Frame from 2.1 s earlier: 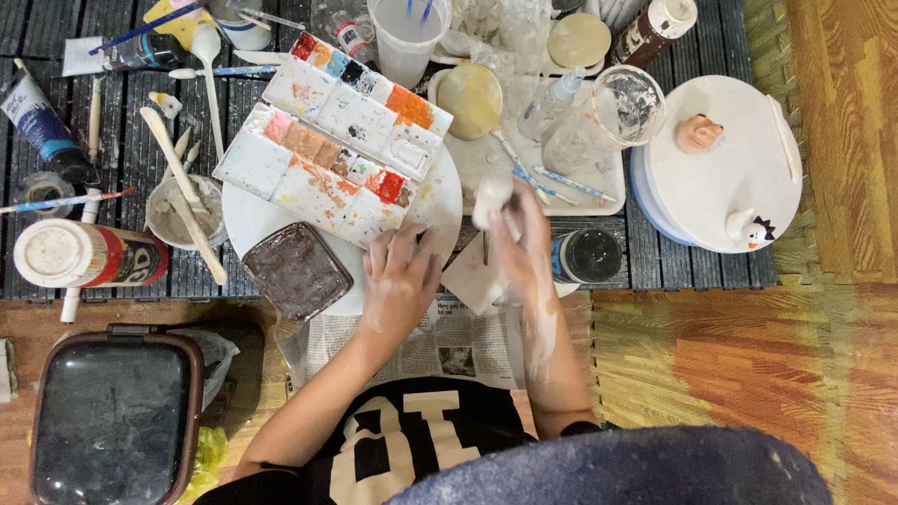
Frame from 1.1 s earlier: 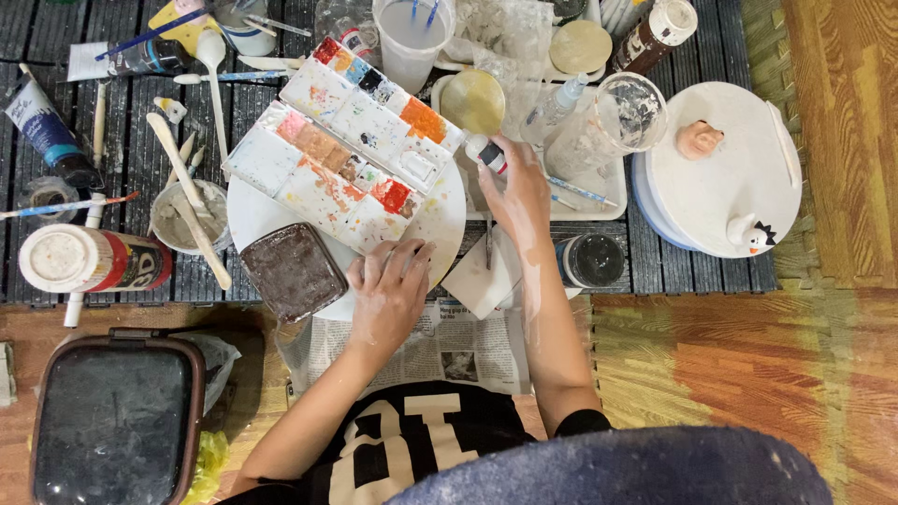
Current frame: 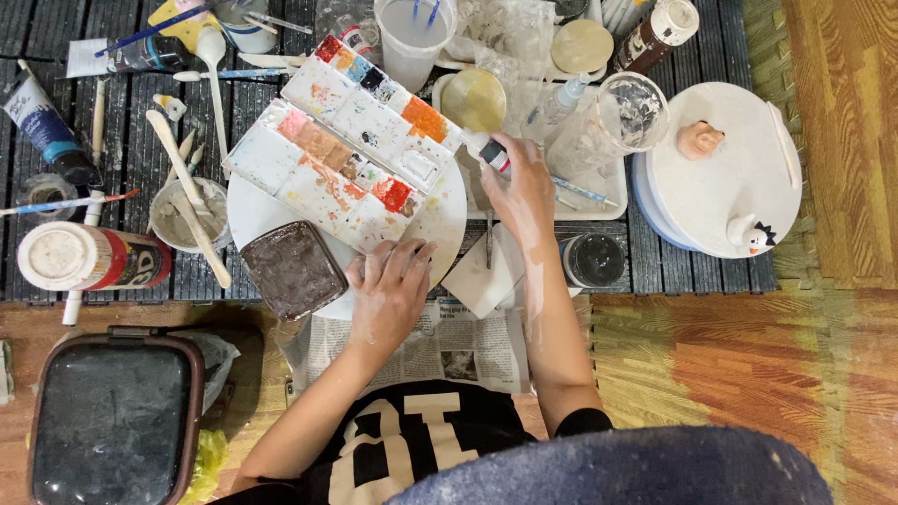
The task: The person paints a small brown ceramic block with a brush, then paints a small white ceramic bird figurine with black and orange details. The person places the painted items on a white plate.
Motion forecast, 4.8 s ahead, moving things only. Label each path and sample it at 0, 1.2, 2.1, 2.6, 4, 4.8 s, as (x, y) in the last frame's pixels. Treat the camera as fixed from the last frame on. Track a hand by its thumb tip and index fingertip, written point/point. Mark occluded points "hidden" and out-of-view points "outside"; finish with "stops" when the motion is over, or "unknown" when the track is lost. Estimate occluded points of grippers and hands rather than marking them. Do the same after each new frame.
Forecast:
small squeeze bottle with dark label: (490, 151) (490, 151) (490, 155) (485, 186) (472, 250) (466, 261)
small black bottle cap: hidden hidden hidden (442, 242) (444, 242) (462, 250)
left hand: (424, 272)/(427, 245) (423, 270)/(426, 245) (426, 270)/(427, 244) (445, 256)/(434, 237) (461, 263)/(449, 238) (471, 273)/(460, 245)
right hand: (484, 167)/(495, 135) (484, 166)/(495, 134) (485, 165)/(495, 135) (495, 198)/(476, 173) (497, 241)/(462, 256) (458, 284)/(487, 252)

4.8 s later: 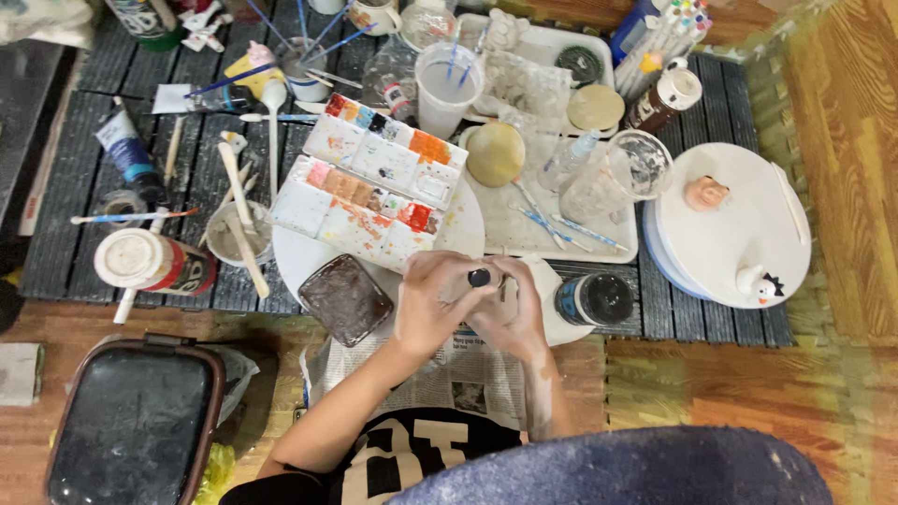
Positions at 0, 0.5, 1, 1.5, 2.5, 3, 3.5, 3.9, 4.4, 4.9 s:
small squeeze bottle with dark label: (481, 290) (516, 247) (512, 204) (504, 198) (505, 182) stops
small black bottle cap: (478, 278) (518, 238) (513, 193) (513, 184) (514, 170) stops
dark blue flat paintbrush: (230, 80) (230, 80) (264, 67) (227, 38) (509, 234) (552, 305) (534, 326) (563, 294) (509, 181) (493, 165)
left hand: (487, 293)/(478, 266) (467, 318)/(444, 257) (278, 111)/(272, 96) (238, 51)/(221, 49) (477, 307)/(481, 258) (482, 347)/(474, 298) (474, 338)/(472, 297) (469, 346)/(468, 304) (382, 333)/(324, 294) (392, 328)/(318, 284)
right hand: (474, 306)/(502, 276) (491, 240)/(518, 225) (491, 200)/(508, 180) (506, 193)/(535, 167) (492, 273)/(494, 259) (543, 305)/(536, 304) (522, 321)/(519, 317) (555, 297)/(551, 292) (503, 183)/(507, 176) (486, 165)/(491, 162)

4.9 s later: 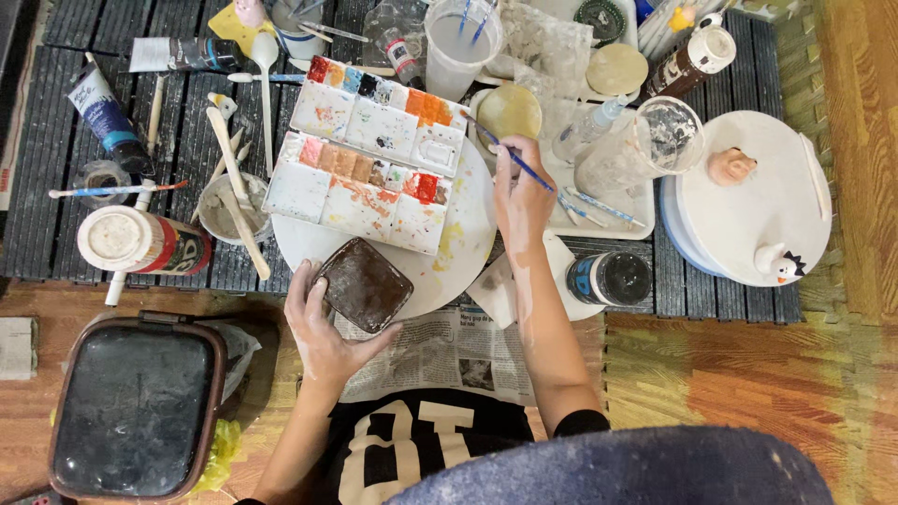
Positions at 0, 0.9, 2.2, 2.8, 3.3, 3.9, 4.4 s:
dark blue flat paintbrush: (511, 153) (507, 266) (468, 349) (479, 335) (480, 326) (484, 311) (488, 321)
left hand: (397, 322)/(320, 279) (389, 326)/(301, 277) (391, 326)/(274, 279) (393, 326)/(280, 279) stops
right hand: (500, 149)/(506, 145) (490, 256)/(480, 253) (453, 341)/(446, 341) (480, 331)/(471, 329) (475, 316)/(469, 317) (487, 301)/(478, 301) (487, 317)/(477, 310)

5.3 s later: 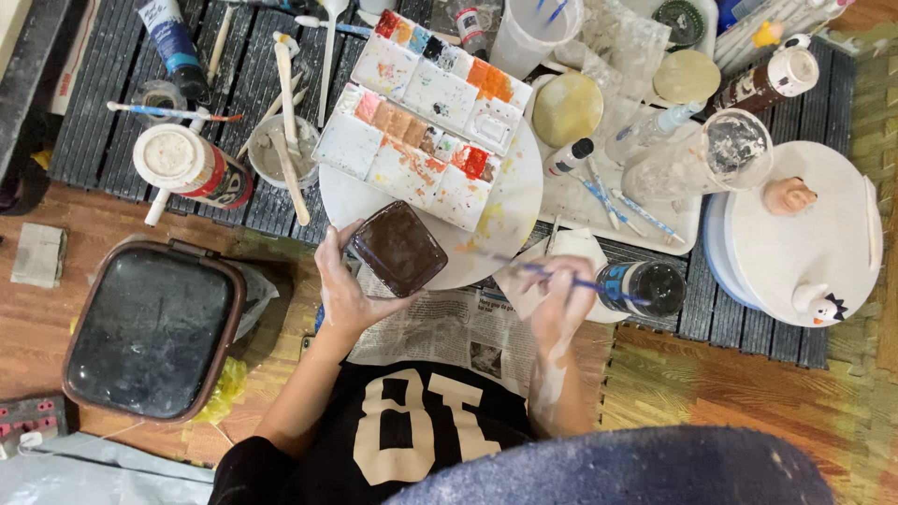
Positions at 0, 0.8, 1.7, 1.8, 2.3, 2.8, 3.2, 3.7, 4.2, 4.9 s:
dark blue flat paintbrush: (558, 276) (573, 129) (491, 291) (514, 307) (473, 303) (469, 290) (464, 271) (472, 275) (506, 258) (494, 193)
right hand: (564, 267)/(552, 266) (570, 123)/(576, 123) (493, 287)/(487, 287) (510, 298)/(503, 297) (467, 297)/(460, 295) (464, 287)/(455, 281) (468, 273)/(456, 266) (470, 275)/(459, 270) (523, 247)/(507, 252) (485, 181)/(478, 192)

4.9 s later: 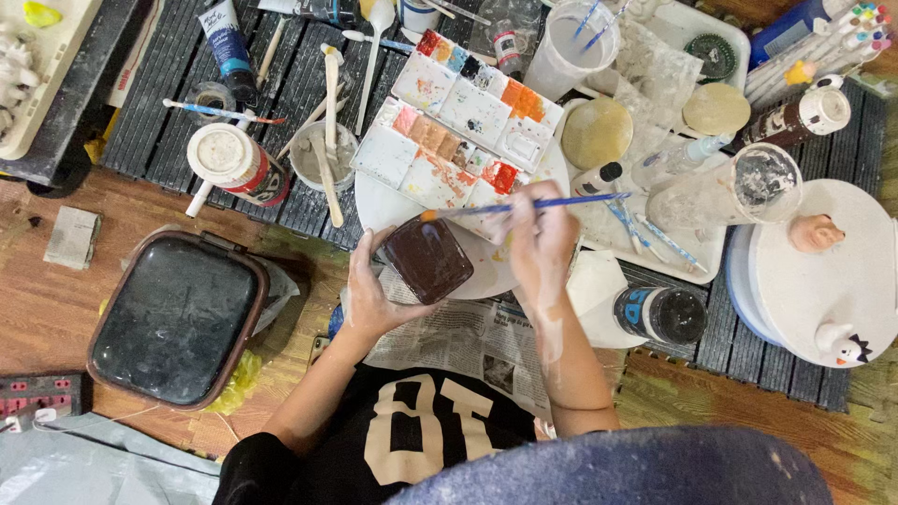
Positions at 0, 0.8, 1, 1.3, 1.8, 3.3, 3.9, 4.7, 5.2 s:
dark blue flat paintbrush: (525, 205) (544, 197) (611, 163) (602, 145) (590, 145) (545, 295) (546, 309) (527, 296) (564, 317)
right hand: (517, 192)/(510, 203) (530, 186)/(523, 190) (604, 152)/(604, 153) (600, 135)/(603, 133) (584, 138)/(589, 138) (546, 294)/(537, 284) (545, 301)/(535, 298) (529, 288)/(517, 286) (556, 302)/(536, 299)

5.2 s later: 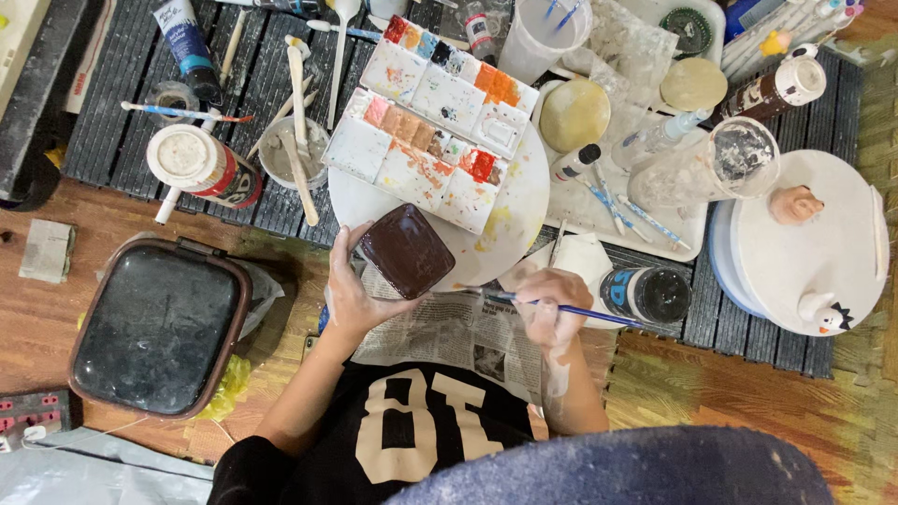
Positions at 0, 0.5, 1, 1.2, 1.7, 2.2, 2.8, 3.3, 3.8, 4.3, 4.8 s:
dark blue flat paintbrush: (547, 304) (564, 273) (559, 284) (515, 294) (537, 285) (555, 267) (497, 271) (475, 272) (493, 284) (542, 275) (543, 268)
right hand: (538, 290)/(519, 287) (569, 268)/(549, 268) (563, 278)/(541, 274) (523, 285)/(504, 286) (542, 311)/(524, 285) (559, 255)/(539, 255) (494, 258)/(483, 257) (449, 262)/(446, 254) (488, 270)/(474, 269) (536, 271)/(510, 262) (546, 265)/(515, 260)

